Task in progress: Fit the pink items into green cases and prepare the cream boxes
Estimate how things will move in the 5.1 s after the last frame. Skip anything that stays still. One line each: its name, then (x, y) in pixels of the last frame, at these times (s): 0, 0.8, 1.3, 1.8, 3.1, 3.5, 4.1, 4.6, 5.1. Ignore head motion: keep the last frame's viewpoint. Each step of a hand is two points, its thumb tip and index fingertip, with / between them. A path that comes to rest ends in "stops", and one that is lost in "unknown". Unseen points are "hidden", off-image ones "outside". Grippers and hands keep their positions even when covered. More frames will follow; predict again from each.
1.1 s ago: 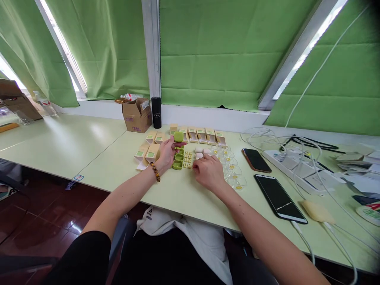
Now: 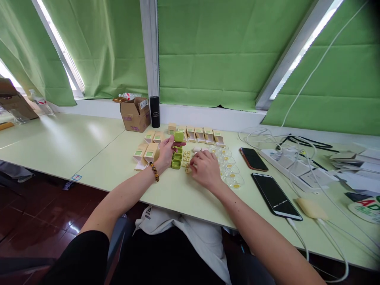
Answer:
green plastic case lid: (179, 137) (172, 158) (177, 172) stops
left hand: (176, 132)/(178, 140) (177, 157)/(177, 158) (174, 177)/(170, 180) (174, 177)/(170, 180) (170, 163)/(167, 163) (168, 145)/(166, 145) (170, 132)/(172, 123) (175, 137)/(176, 127) (175, 126)/(175, 119)
right hand: (192, 164)/(192, 165) (198, 166)/(198, 167) (199, 166)/(197, 165) (199, 167)/(198, 165) (200, 166)/(199, 164) (200, 166)/(199, 163) (213, 150)/(209, 147) stops

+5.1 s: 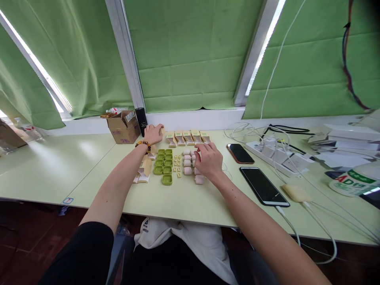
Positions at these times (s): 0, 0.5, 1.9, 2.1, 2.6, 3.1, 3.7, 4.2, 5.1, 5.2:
cream box with green label: (161, 132) (175, 140) (175, 154) (174, 153) (179, 157) (180, 155) (179, 155) (180, 155) (174, 152) (175, 152)
left hand: (162, 135)/(162, 128) (170, 136)/(168, 131) (175, 156)/(177, 146) (173, 156)/(175, 146) (177, 162)/(181, 152) (176, 161)/(183, 154) (174, 161)/(183, 153) (178, 162)/(182, 153) (174, 158)/(175, 145) (174, 159)/(178, 146)
right hand: (197, 151)/(195, 148) (187, 156)/(188, 142) (188, 161)/(187, 149) (191, 160)/(189, 148) (184, 161)/(185, 147) (185, 163)/(184, 148) (187, 163)/(186, 147) (196, 155)/(193, 145) (188, 155)/(185, 155) (185, 155)/(184, 154)

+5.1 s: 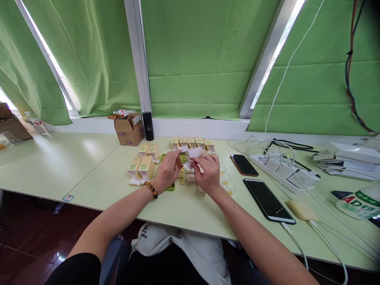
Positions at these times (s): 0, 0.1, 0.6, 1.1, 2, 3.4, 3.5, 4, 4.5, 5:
cream box with green label: (182, 157) (183, 157) (184, 157) (182, 155) (175, 150) (186, 152) stops
green plastic case lid: (184, 159) (185, 160) (189, 160) (199, 158) (186, 194) stops
clear plastic case cover: hidden hidden hidden (194, 160) (186, 202) stops
left hand: (178, 164)/(182, 151) (178, 164)/(184, 152) (178, 163)/(188, 153) (176, 161)/(180, 148) (169, 147)/(177, 148) (182, 162)/(181, 148) (183, 163)/(181, 148) (183, 163)/(180, 148) (183, 169)/(182, 149) (185, 164)/(181, 150)
right hand: (194, 161)/(190, 161) (190, 162)/(189, 160) (193, 160)/(194, 162) (204, 153)/(206, 156) (187, 177)/(185, 175) (188, 156)/(188, 155) (187, 156)/(188, 155) (188, 156)/(188, 155) (190, 155)/(189, 156) (190, 155)/(193, 155)

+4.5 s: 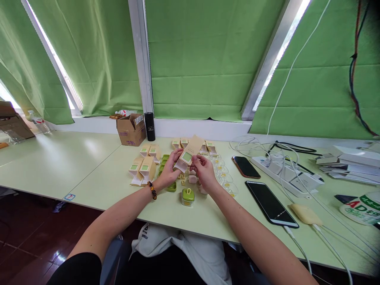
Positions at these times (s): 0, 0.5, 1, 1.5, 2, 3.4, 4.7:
cream box with green label: (189, 154) (189, 153) (188, 152) (188, 153) (188, 157) (167, 130) (167, 143)
left hand: (185, 170)/(184, 150) (187, 165)/(183, 151) (181, 161)/(180, 148) (183, 160)/(179, 148) (185, 159)/(184, 159) (165, 133)/(162, 133) (169, 142)/(169, 143)
right hand: (192, 155)/(191, 157) (192, 156)/(195, 156) (192, 156)/(189, 157) (193, 155)/(190, 156) (191, 156)/(192, 156) (199, 168)/(196, 162) (198, 171)/(193, 166)

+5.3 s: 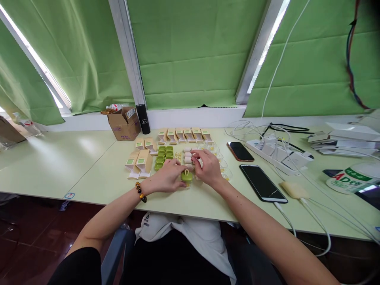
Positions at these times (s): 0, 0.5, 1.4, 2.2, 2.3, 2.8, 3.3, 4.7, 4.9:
green plastic case lid: (186, 177) (183, 154) (195, 146) (181, 154) (175, 155) (180, 154) (184, 157) (167, 148) (168, 147)
clear plastic case cover: (186, 184) (188, 157) (196, 152) (186, 156) (182, 155) (185, 155) (187, 160) (200, 146) (208, 148)
pale pink rounded item: hidden hidden (196, 151) (185, 155) (181, 154) (184, 155) hidden (173, 148) (173, 148)
left hand: (186, 187)/(189, 174) (186, 158)/(184, 151) (178, 154)/(182, 154) (184, 164)/(180, 150) (182, 163)/(175, 149) (181, 160)/(178, 149) (184, 162)/(185, 152) (166, 144)/(163, 149) (166, 143)/(163, 148)
right hand: (195, 158)/(189, 154) (185, 162)/(191, 150) (204, 145)/(195, 150) (190, 162)/(194, 150) (191, 161)/(196, 149) (192, 162)/(192, 151) (186, 163)/(185, 152) (203, 148)/(204, 150) (214, 150)/(213, 153)

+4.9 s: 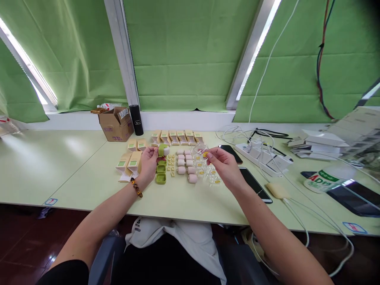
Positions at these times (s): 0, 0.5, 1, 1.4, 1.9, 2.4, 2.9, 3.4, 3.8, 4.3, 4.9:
green plastic case lid: (161, 150) (162, 151) (162, 151) (163, 154) (168, 157) (182, 157) (178, 156) (171, 155) (170, 156) (172, 155) (174, 155)
clear plastic case cover: (201, 151) (204, 175) (204, 175) (201, 177) (197, 180) hidden hidden hidden hidden hidden hidden
pale pink rounded item: (167, 150) (168, 151) (167, 151) (169, 154) (175, 158) (178, 155) (174, 158) (175, 157) (175, 157) (177, 156) (179, 157)
left hand: (160, 146)/(157, 151) (161, 146)/(157, 151) (161, 147)/(158, 151) (165, 148)/(160, 152) (172, 155)/(168, 158) (173, 158)/(171, 152) (176, 161)/(175, 150) (177, 162)/(171, 150) (178, 163)/(171, 152) (175, 160)/(173, 151) (174, 161)/(170, 149)
right hand: (207, 153)/(206, 156) (209, 178)/(206, 181) (210, 181)/(206, 183) (185, 166)/(184, 151) (172, 163)/(173, 151) (174, 162)/(177, 151) (177, 163)/(177, 150) (177, 163)/(172, 150) (176, 162)/(174, 154) (179, 161)/(173, 153) (181, 161)/(176, 154)

